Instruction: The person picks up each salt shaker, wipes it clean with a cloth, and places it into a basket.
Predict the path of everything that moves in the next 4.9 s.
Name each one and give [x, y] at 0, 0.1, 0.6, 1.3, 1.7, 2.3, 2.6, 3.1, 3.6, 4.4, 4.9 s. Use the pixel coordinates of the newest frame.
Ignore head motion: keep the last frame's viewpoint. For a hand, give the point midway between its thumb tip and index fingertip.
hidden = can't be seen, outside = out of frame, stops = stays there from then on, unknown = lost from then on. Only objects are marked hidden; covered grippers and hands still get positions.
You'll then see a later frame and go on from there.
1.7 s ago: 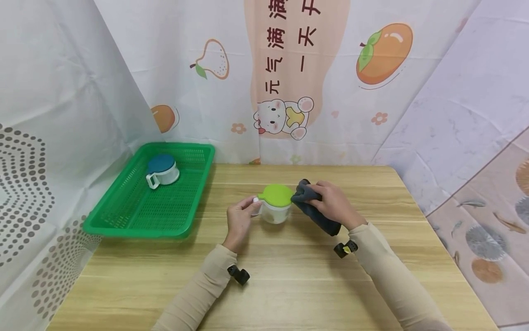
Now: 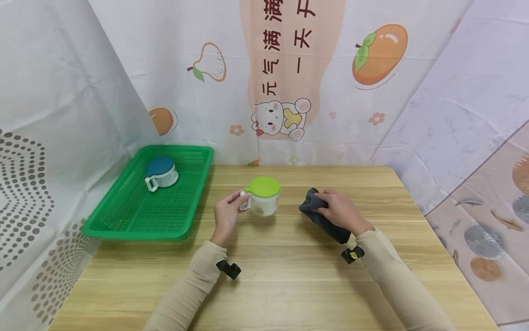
white salt shaker with lime green lid: [264, 196] [263, 195] [256, 186] [242, 169] [231, 158] [208, 148] [196, 146] [184, 145] [184, 156] [188, 164] [190, 169]
dark grey cloth: [322, 216] [322, 216] [326, 217] [330, 218] [335, 218] [338, 220] [338, 220] [340, 219] [342, 220] [345, 225] [346, 226]
left hand: [243, 193] [242, 192] [235, 184] [220, 165] [208, 153] [188, 144] [175, 141] [163, 140] [163, 151] [170, 157] [172, 163]
right hand: [313, 205] [314, 205] [316, 205] [321, 206] [326, 205] [329, 207] [330, 207] [331, 206] [332, 208] [334, 214] [334, 215]

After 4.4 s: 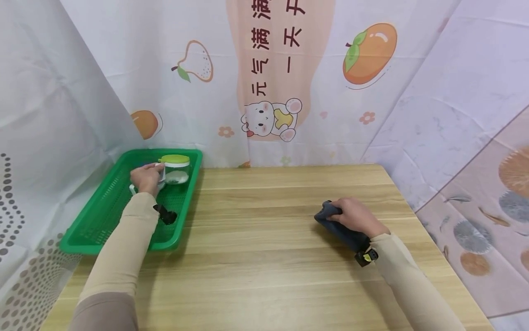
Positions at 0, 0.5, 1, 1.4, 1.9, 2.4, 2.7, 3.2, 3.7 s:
white salt shaker with lime green lid: [175, 169] [178, 175] [180, 175] [179, 176] [177, 178] stops
left hand: [155, 162] [158, 168] [162, 172] [160, 178] [156, 182] [155, 186] stops

